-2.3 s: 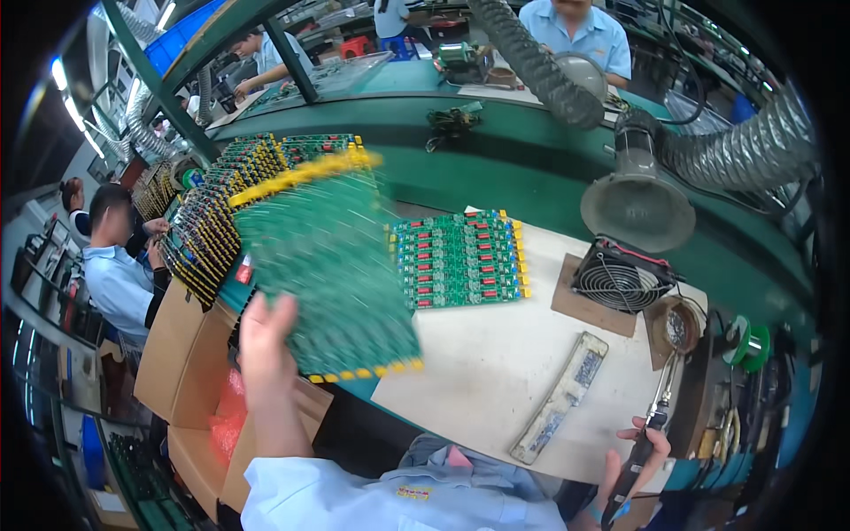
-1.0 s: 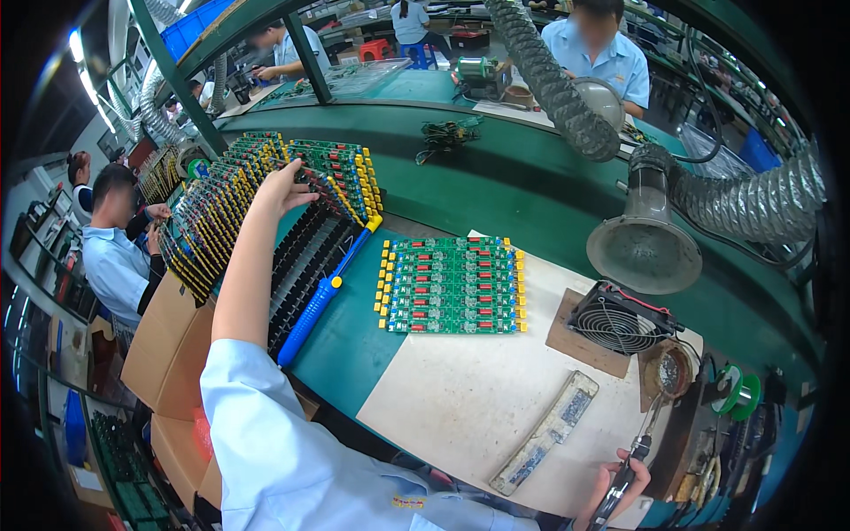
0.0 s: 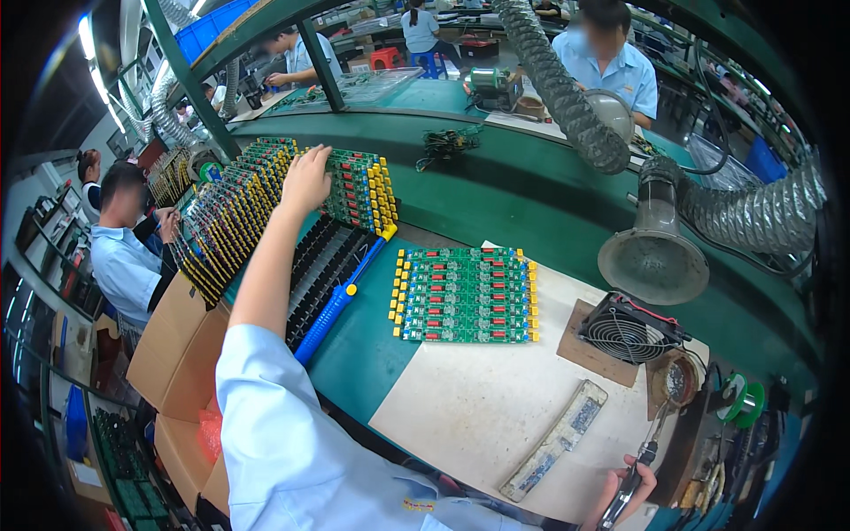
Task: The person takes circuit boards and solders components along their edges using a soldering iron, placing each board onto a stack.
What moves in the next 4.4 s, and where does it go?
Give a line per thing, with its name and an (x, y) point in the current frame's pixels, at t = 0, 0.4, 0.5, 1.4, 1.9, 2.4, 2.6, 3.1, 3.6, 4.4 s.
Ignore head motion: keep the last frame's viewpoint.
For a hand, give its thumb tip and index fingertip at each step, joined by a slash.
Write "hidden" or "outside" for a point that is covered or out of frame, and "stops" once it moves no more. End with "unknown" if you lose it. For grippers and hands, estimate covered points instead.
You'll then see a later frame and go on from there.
green circuit board with yellow connectors: (465, 297) (465, 297) (465, 297) (465, 297) (465, 297) (465, 297) (465, 297) (465, 297) (462, 287) (519, 457)
black soldering iron: (634, 475) (636, 471) (636, 471) (636, 473) (636, 470) (636, 470) (634, 473) (632, 472) (628, 479) (653, 491)
left hand: (329, 173)/(324, 148) (323, 180)/(320, 160) (323, 180)/(318, 163) (327, 180)/(319, 170) (325, 180)/(330, 170) (325, 174)/(330, 164) (342, 164)/(348, 150) (416, 255)/(419, 232) (451, 314)/(466, 298) (579, 433)/(578, 432)

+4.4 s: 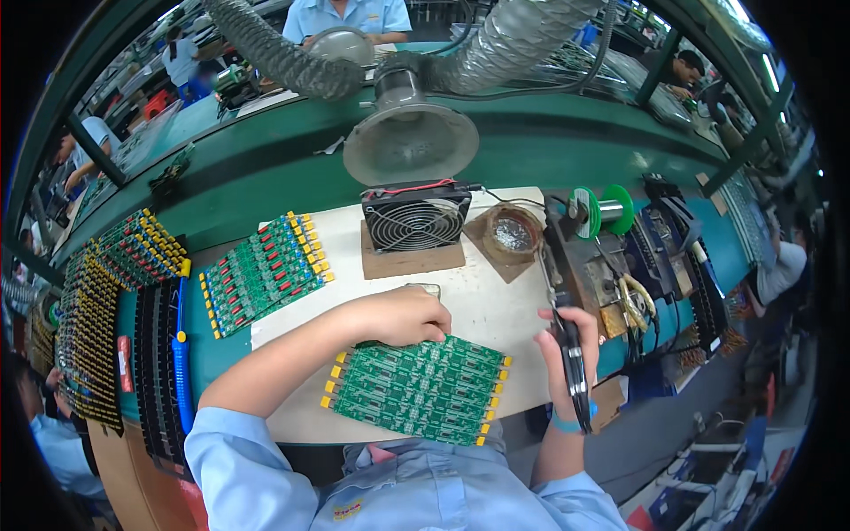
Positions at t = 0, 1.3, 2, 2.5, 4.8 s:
green circuit board with yellow connectors: (417, 388) (437, 400) (435, 399) (435, 398) (451, 395)
black soldering iron: (567, 342) (488, 372) (486, 370) (487, 371) (553, 305)
left hand: (441, 335)/(443, 335) (396, 329)/(399, 333) stops
right hand: (540, 340)/(560, 314) (477, 399)/(483, 358) (478, 402)/(480, 360) (479, 401)/(479, 362) (533, 331)/(554, 303)

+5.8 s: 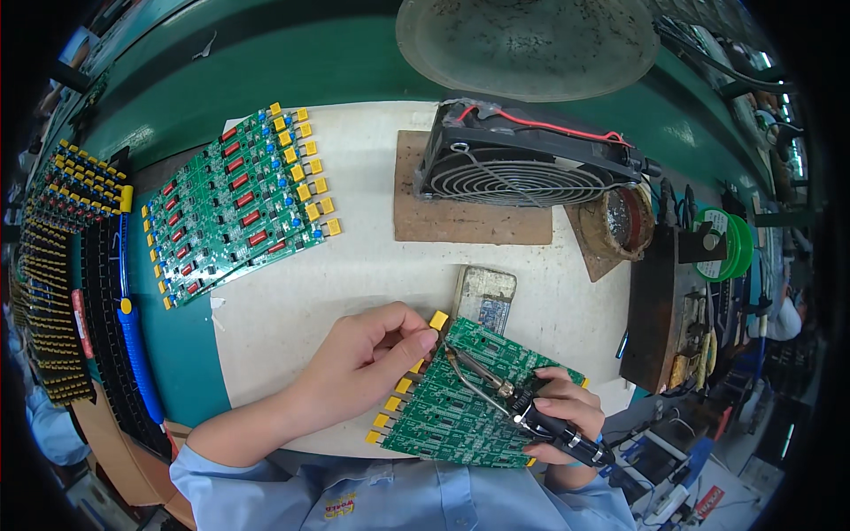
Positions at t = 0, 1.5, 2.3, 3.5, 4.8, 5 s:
green circuit board with yellow connectors: (471, 401) (472, 400) (471, 400) (475, 377) (441, 404) (437, 398)
black soldering iron: (534, 417) (537, 420) (535, 420) (585, 365) (525, 406) (522, 411)
left hand: (427, 340)/(427, 351) (428, 344)/(426, 357) (426, 342)/(424, 360) (445, 449)/(416, 448) (410, 317)/(407, 327) (414, 320)/(408, 336)
right hand: (514, 453)/(527, 406) (518, 450)/(532, 408) (517, 450)/(527, 408) (542, 393)/(573, 363) (502, 436)/(522, 388) (505, 436)/(520, 394)

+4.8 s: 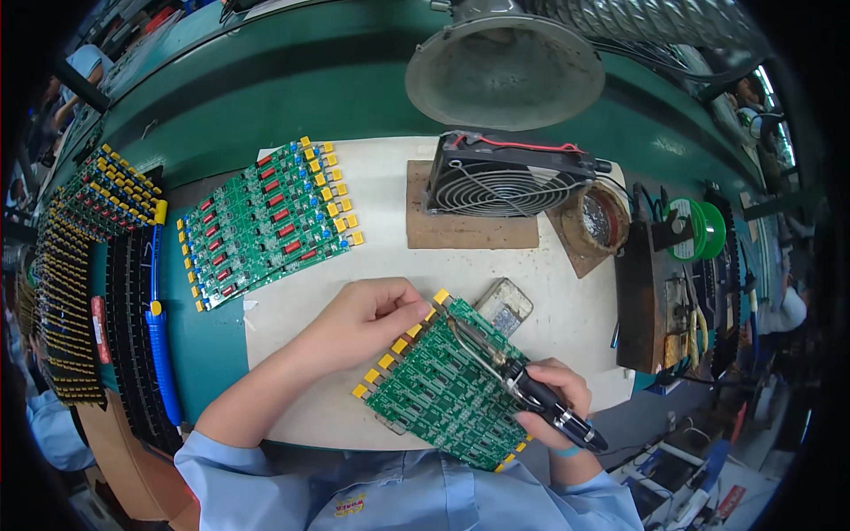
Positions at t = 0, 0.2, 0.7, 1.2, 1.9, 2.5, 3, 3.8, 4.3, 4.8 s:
black soldering iron: (527, 386) (526, 392) (538, 389) (523, 395) (521, 397) (517, 398) (516, 398) (517, 398) (528, 396) (513, 406)
left hand: (421, 311)/(419, 322) (425, 312)/(419, 328) (425, 318)/(422, 332) (422, 323)/(419, 336) (420, 324)/(420, 336) (418, 328)/(414, 343) (417, 330)/(412, 345) (417, 330)/(411, 347) (421, 326)/(412, 346) (409, 335)/(404, 349)
right hand: (510, 418)/(523, 370) (512, 418)/(522, 374) (520, 420)/(533, 372) (512, 424)/(518, 383) (510, 431)/(516, 384) (510, 426)/(514, 387) (508, 427)/(511, 389) (510, 427)/(512, 390) (521, 427)/(530, 386) (505, 431)/(509, 394)

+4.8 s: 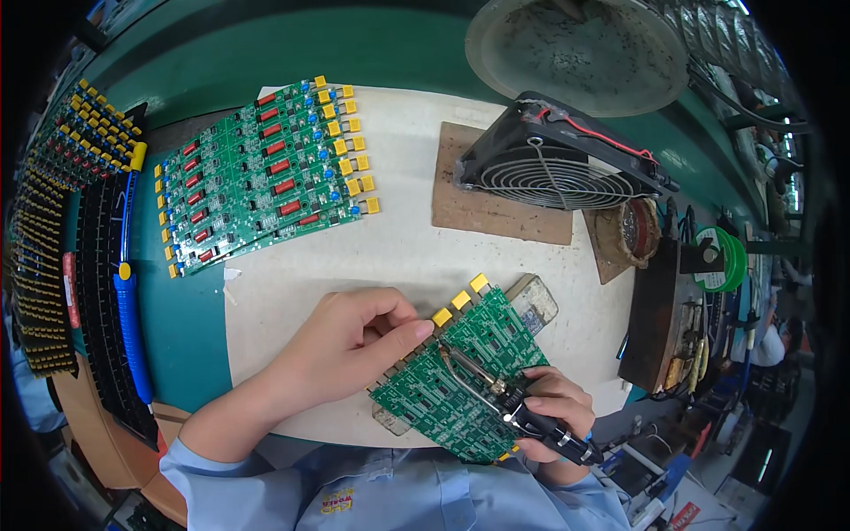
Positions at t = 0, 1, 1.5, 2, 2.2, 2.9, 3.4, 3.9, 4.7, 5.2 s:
green circuit board with yellow connectors: (464, 380) (463, 380) (465, 380) (464, 379) (465, 379) (474, 378) (480, 376) stops
black soldering iron: (522, 416) (521, 414) (518, 420) (516, 420) (516, 420) (558, 406) (526, 416) (525, 418) (633, 337) (520, 423)

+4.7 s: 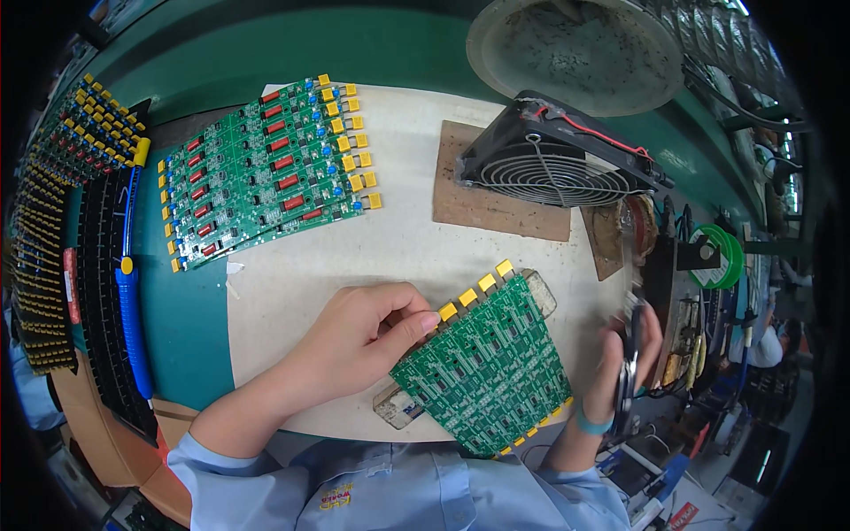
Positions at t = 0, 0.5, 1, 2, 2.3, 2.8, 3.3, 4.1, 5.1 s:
black soldering iron: (631, 332) (520, 416) (517, 413) (517, 413) (549, 408) (517, 413) (515, 412) (517, 420) (511, 420)
left hand: (428, 326)/(424, 336) (429, 329)/(416, 341) (429, 329)/(416, 341) (425, 327)/(414, 344) (431, 318)/(420, 336) (418, 329)/(413, 338) (417, 330)/(414, 337) (419, 328)/(415, 336) (419, 330)/(404, 342)
right hand: (616, 355)/(643, 327) (500, 445)/(518, 407) (498, 446)/(513, 406) (503, 439)/(514, 402) (531, 441)/(548, 398) (501, 444)/(515, 403) (497, 447)/(513, 404) (502, 451)/(521, 408) (494, 452)/(506, 409)

